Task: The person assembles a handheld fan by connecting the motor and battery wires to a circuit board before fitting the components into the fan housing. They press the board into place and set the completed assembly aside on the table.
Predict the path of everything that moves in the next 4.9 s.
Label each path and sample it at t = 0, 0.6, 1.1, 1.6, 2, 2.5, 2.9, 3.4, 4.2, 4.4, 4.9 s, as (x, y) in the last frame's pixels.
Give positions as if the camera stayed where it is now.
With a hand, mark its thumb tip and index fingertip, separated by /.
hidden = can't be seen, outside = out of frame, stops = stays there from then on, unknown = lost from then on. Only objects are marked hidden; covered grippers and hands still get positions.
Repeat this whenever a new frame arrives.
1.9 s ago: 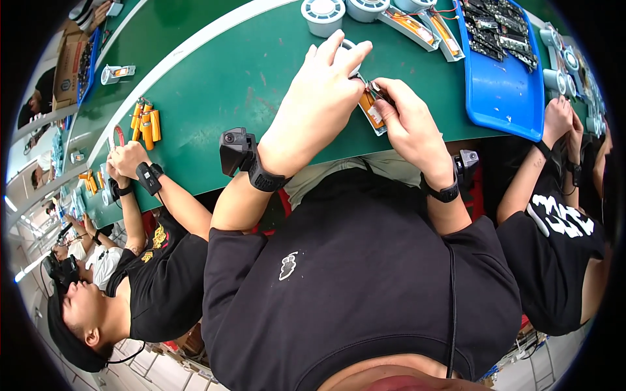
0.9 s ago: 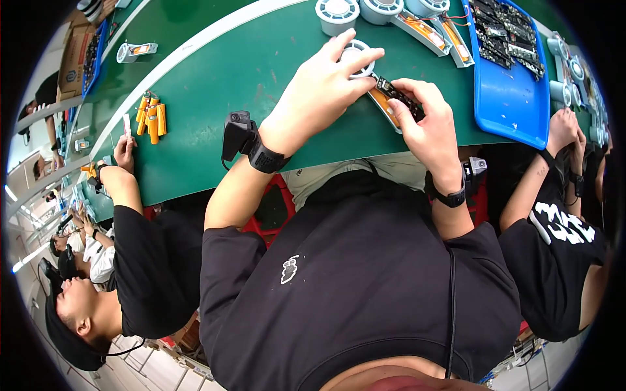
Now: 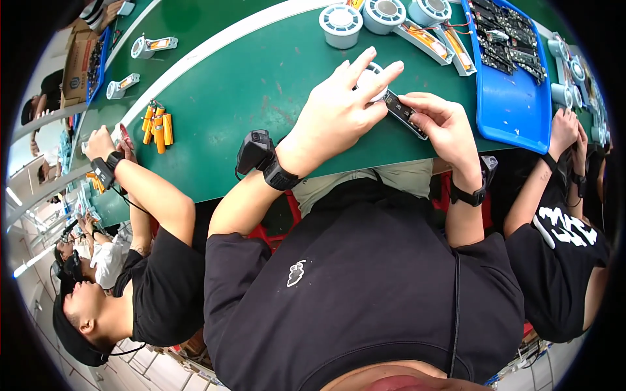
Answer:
light blue handheld fan housing: (388, 100) (293, 47) (311, 58) (351, 107) (358, 102) (363, 99) (372, 104) (372, 103) (374, 110) (379, 112) outside
black circuit board: (405, 115) (304, 76) (332, 80) (373, 127) (384, 113) (374, 108) (382, 118) (388, 116) (396, 118) (400, 116) outside
left hand: (372, 105)/(376, 104) (233, 46)/(237, 23) (302, 61)/(302, 23) (340, 84)/(323, 95) (341, 111)/(348, 76) (358, 110)/(370, 80) (368, 111)/(373, 92) (366, 109)/(373, 94) (357, 119)/(368, 109) (360, 121)/(375, 113) outside
right hand: (412, 119)/(401, 103) (429, 108)/(420, 95) (423, 110)/(415, 93) (369, 142)/(366, 83) (375, 127)/(376, 93) (381, 115)/(376, 92) (384, 114)/(380, 91) (399, 118)/(387, 95) (406, 115)/(393, 108) (409, 113)/(391, 109) (426, 103)/(401, 98)

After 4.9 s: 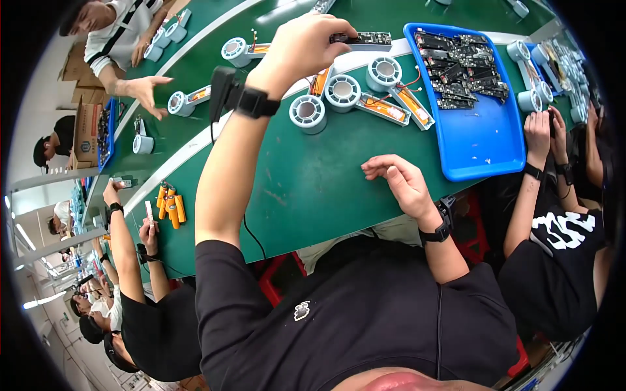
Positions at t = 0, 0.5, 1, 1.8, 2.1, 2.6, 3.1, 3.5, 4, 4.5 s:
light blue handheld fan housing: (344, 41) (353, 28) (353, 28) hidden hidden hidden hidden hidden hidden hidden
black circuit board: (366, 38) (374, 24) (374, 24) hidden hidden hidden hidden hidden hidden hidden
light blue handheld fan housing: (248, 51) (248, 51) (249, 36) (377, 183) stops
black circuit board: hidden hidden hidden (450, 80) (449, 144) (366, 203) (360, 211) (360, 215) (358, 219) (337, 204)
left hand: (344, 47)/(349, 36) (303, 10)/(315, 3) (248, 47)/(245, 31) (369, 194)/(388, 187) (348, 207)/(360, 183) (367, 203)/(366, 185) (374, 205)/(373, 196) (383, 206)/(373, 192) (376, 198)/(369, 194) (362, 188)/(353, 184)
right hand: (389, 168)/(369, 166) (377, 174)/(366, 169) (383, 177)/(375, 170) (458, 78)/(448, 68) (446, 149)/(460, 152) (391, 184)/(390, 180) (399, 171)/(395, 171) (386, 179)/(387, 171) (381, 191)/(380, 178) (374, 202)/(369, 185)

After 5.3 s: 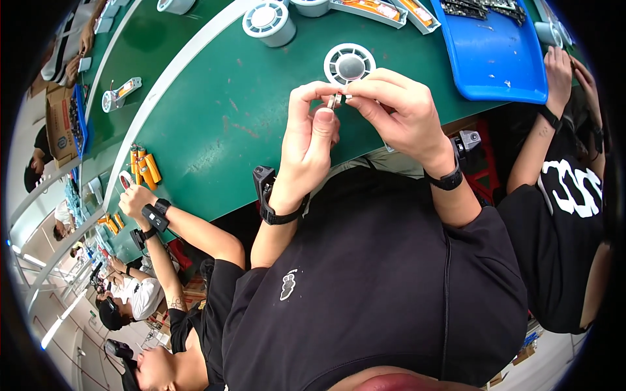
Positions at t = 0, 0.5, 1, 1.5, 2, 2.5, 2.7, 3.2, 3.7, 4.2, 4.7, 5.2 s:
black circuit board: (334, 103) (335, 102) (337, 106) (336, 113) (311, 112) (325, 107) (333, 101) (341, 101) (345, 103) (347, 105) (330, 111) (326, 109)
left hand: (331, 108)/(332, 88) (338, 113)/(338, 94) (338, 111)/(340, 104) (340, 115)/(343, 112) (321, 115)/(319, 102) (335, 118)/(329, 97) (337, 117)/(332, 96) (343, 120)/(343, 90) (345, 121)/(348, 96) (348, 118)/(346, 95) (341, 120)/(337, 101) (339, 120)/(338, 95)
right hand: (351, 101)/(347, 88) (350, 99)/(347, 92) (349, 107)/(355, 99) (349, 108)/(357, 102) (378, 90)/(374, 82) (373, 80)/(370, 67) (361, 96)/(361, 77) (363, 97)/(359, 89) (363, 103)/(361, 95) (359, 105)/(355, 106) (355, 115)/(345, 107) (351, 109)/(340, 90)

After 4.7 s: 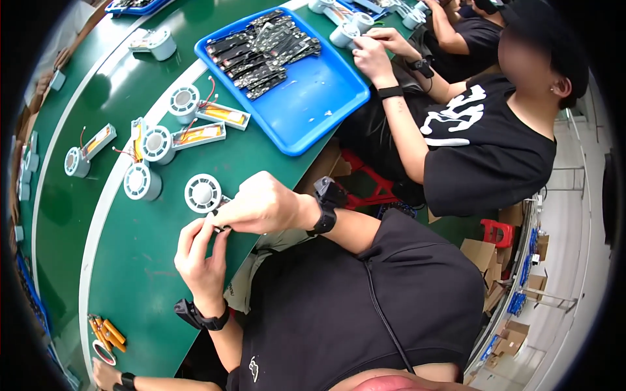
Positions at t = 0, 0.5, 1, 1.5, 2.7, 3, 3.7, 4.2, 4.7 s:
black circuit board: (219, 229) (216, 229) (214, 221) hidden (235, 221) (235, 221) (228, 226) (222, 232) (222, 232)
light blue handheld fan housing: (88, 152) (88, 152) (88, 152) (88, 152) (88, 152) (88, 152) (88, 152) (177, 47) (87, 152)
left hand: (224, 230)/(211, 218) (223, 232)/(210, 213) (220, 224)/(209, 210) (225, 221)/(213, 208) (234, 230)/(224, 209) (237, 230)/(226, 207) (238, 223)/(233, 195) (168, 64)/(161, 38) (95, 176)/(68, 171)
right hand: (229, 221)/(216, 220) (225, 218)/(208, 209) (222, 223)/(209, 202) (226, 221)/(208, 193) (235, 198)/(237, 192) (246, 213)/(235, 210) (238, 208)/(235, 206) stops

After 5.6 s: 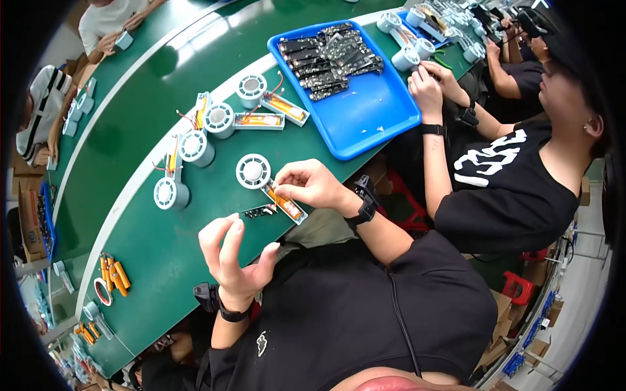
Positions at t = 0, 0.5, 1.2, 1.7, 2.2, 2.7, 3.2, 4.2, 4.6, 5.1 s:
black circuit board: (260, 211) (276, 213) (260, 205) (250, 198) (244, 199) (243, 200) (245, 198) (293, 206) (294, 195) (301, 172)
left hand: (276, 244)/(239, 225) (279, 218)/(271, 202) (270, 217)/(264, 192) (271, 214)/(264, 196) (265, 213)/(261, 199) (263, 212)/(260, 198) (267, 209)/(264, 195) (286, 209)/(281, 179) (269, 189)/(277, 171) (282, 188)/(280, 182)
right hand: (278, 192)/(276, 188) (279, 199)/(278, 196) (276, 206)/(269, 202) (277, 206)/(270, 204) (275, 204)/(265, 203) (278, 210)/(271, 212) (277, 207)/(270, 211) (281, 210)/(291, 206) (283, 209)/(289, 201) (299, 179)/(300, 169)

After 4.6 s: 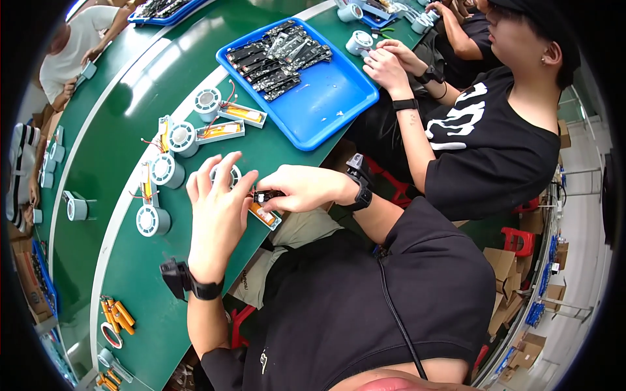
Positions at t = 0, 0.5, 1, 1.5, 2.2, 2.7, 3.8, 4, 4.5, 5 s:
light blue handheld fan housing: (246, 196) (250, 193) (241, 189) (240, 187) (246, 173) (249, 176) (242, 188) (242, 188) stops
black circuit board: (269, 195) (271, 173) (253, 182) (255, 179) (269, 168) (272, 175) (262, 188) (261, 186) (265, 185) (270, 184)
left hand: (244, 195)/(247, 175) (256, 192)/(253, 186) (239, 192)/(239, 184) (236, 196)/(236, 187) (245, 192)/(243, 182) (246, 195)/(243, 189) (237, 200)/(241, 190) (237, 200)/(240, 191) (241, 200)/(243, 191) (247, 202)/(250, 195)
right hand: (261, 211)/(266, 203) (271, 179)/(270, 169) (266, 190)/(252, 177) (263, 186)/(250, 175) (262, 181)/(256, 165) (273, 185)/(259, 171) (272, 190)/(256, 180) (271, 189)/(255, 178) (277, 182)/(266, 168) (280, 176)/(281, 174)

